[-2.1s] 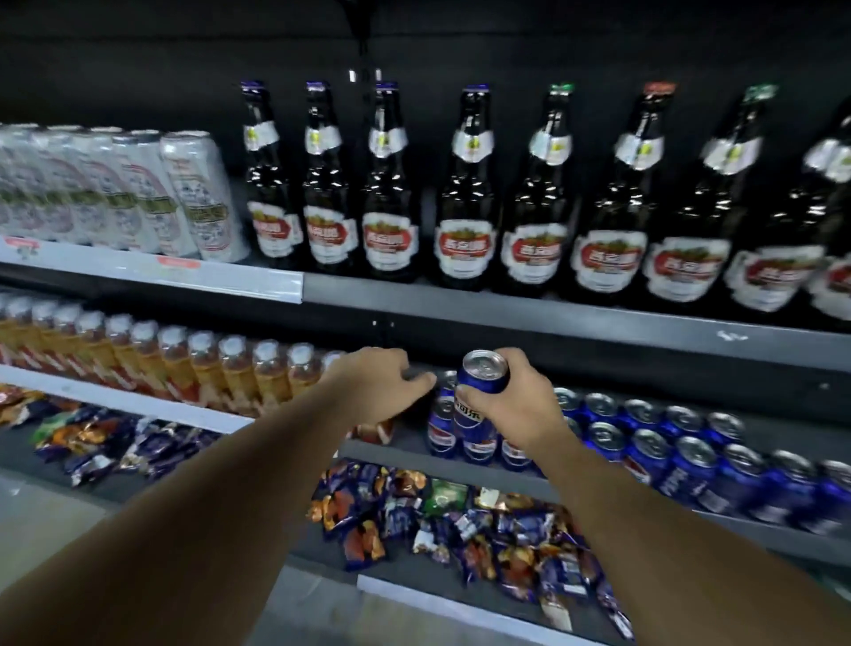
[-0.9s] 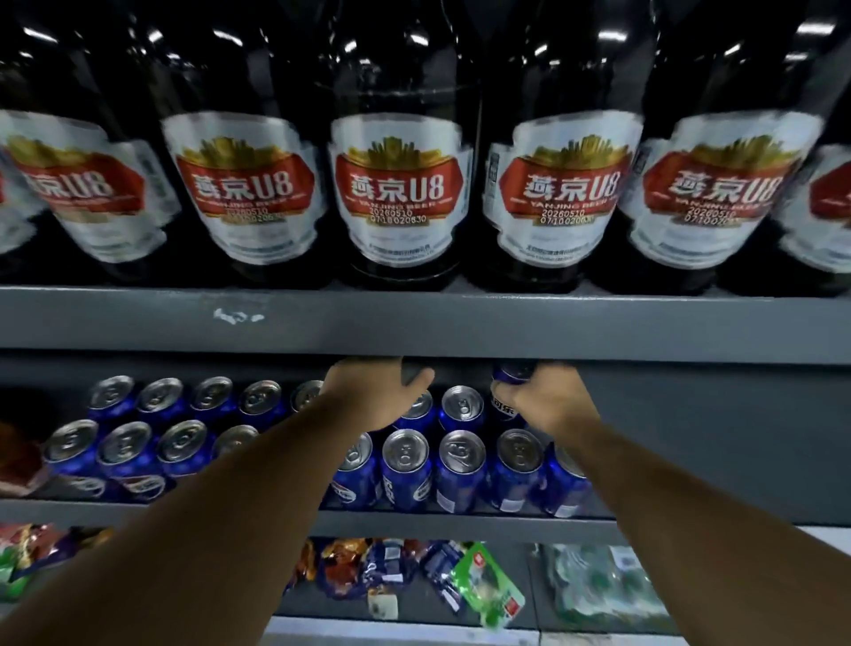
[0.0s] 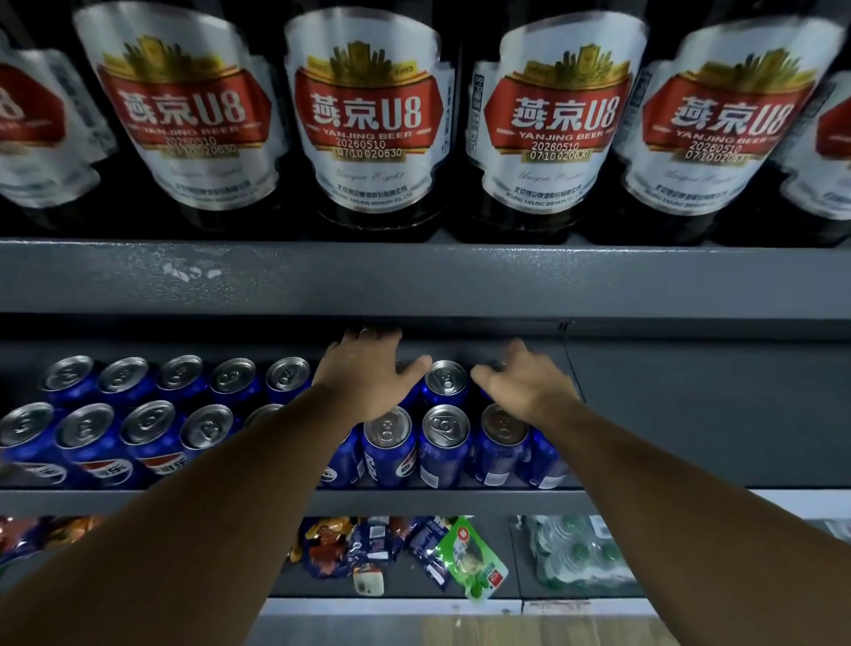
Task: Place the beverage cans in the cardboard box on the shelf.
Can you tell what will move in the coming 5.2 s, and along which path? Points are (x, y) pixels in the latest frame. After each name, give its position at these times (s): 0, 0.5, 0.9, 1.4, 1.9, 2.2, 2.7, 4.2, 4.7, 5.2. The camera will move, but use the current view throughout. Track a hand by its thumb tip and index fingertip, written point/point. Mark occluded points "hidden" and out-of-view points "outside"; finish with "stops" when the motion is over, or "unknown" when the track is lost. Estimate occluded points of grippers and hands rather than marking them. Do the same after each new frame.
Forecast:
blue Pepsi can: hidden hidden hidden outside hidden hidden hidden outside (347, 368) (566, 353)
left hand: (428, 358)/(397, 334) (291, 351)/(271, 325) outside outside outside outside outside outside unknown
right hand: (475, 367)/(502, 362) (324, 333)/(361, 334) outside outside outside outside outside outside/(68, 350) unknown

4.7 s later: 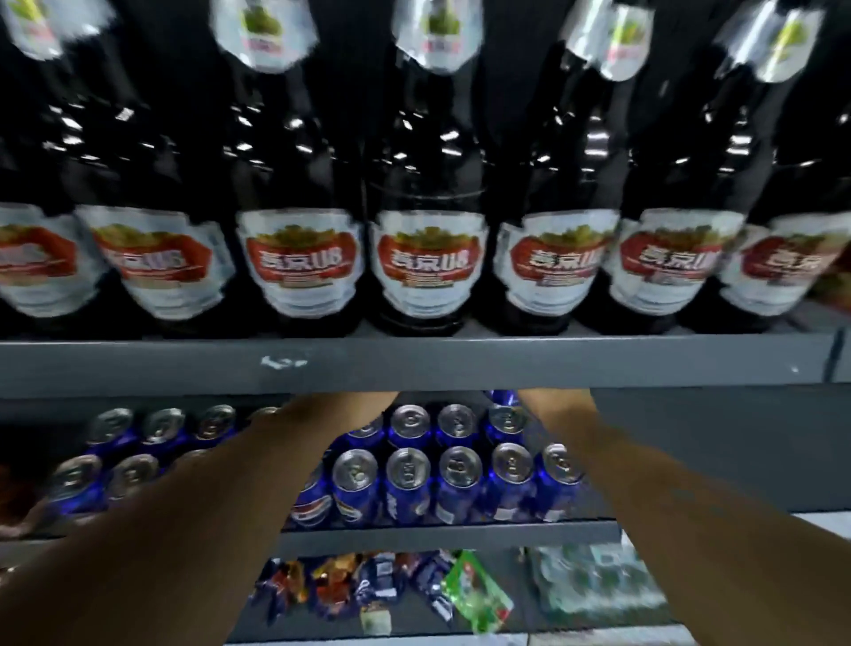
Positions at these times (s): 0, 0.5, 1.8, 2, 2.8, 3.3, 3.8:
blue Pepsi can: (387, 425) (564, 400) (542, 428) (542, 428) hidden hidden hidden

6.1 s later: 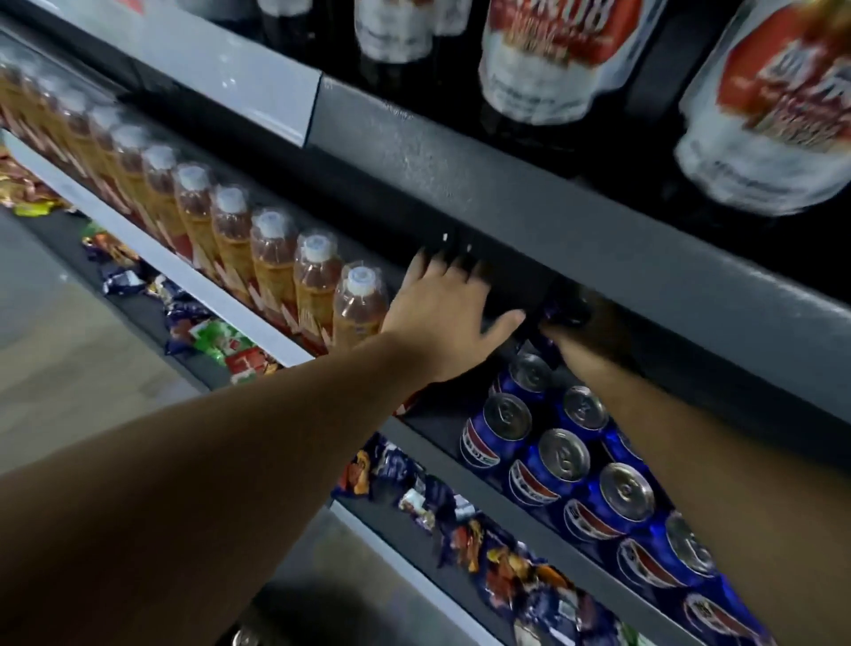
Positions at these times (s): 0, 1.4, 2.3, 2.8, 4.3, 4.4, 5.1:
blue Pepsi can: (562, 314) (547, 345) stops
blue Pepsi can: outside outside hidden hidden (133, 401) (267, 381) (532, 366)
left hand: (518, 310)/(480, 264) (172, 376)/(155, 348) outside outside (167, 285)/(162, 269) (267, 319)/(247, 275) (596, 401)/(553, 325)
right hand: (549, 329)/(557, 331) (170, 339)/(206, 310) outside outside (134, 397)/(193, 329) (251, 370)/(326, 312) unknown

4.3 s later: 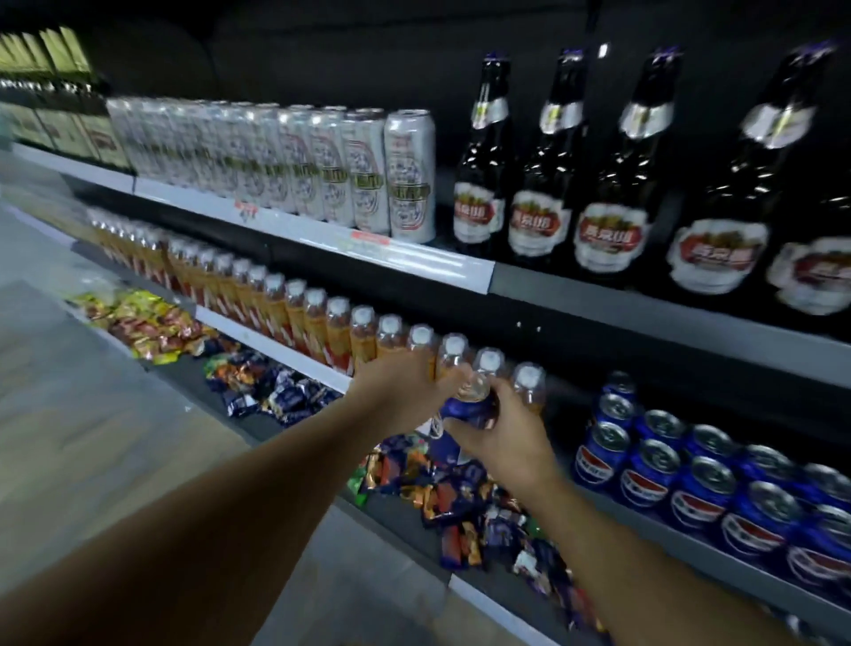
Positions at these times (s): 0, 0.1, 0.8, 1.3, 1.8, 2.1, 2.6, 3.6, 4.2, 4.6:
blue Pepsi can: (463, 416) (519, 399) (625, 390) (667, 387) (658, 395) stops
left hand: (468, 364)/(433, 363) (509, 372)/(468, 360) (667, 406)/(623, 366) (643, 416)/(602, 387) (647, 428)/(603, 395) (647, 421)/(603, 388) (553, 399)/(516, 370) outside outside outside
right hand: (445, 422)/(465, 386) (493, 401)/(519, 370) unknown

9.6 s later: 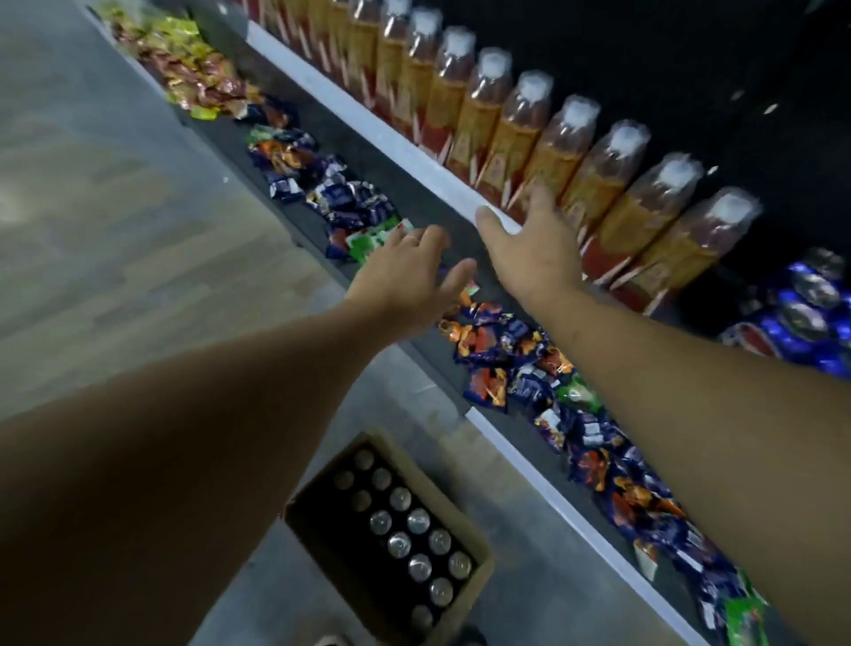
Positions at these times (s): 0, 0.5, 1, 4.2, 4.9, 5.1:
blue Pepsi can: (399, 545) (399, 545) (399, 545) outside outside outside
left hand: (470, 258)/(444, 242) (390, 498)/(381, 481) (399, 557)/(398, 522) outside outside outside
right hand: (483, 203)/(521, 194) (388, 489)/(398, 471) (416, 543)/(424, 518) outside outside outside

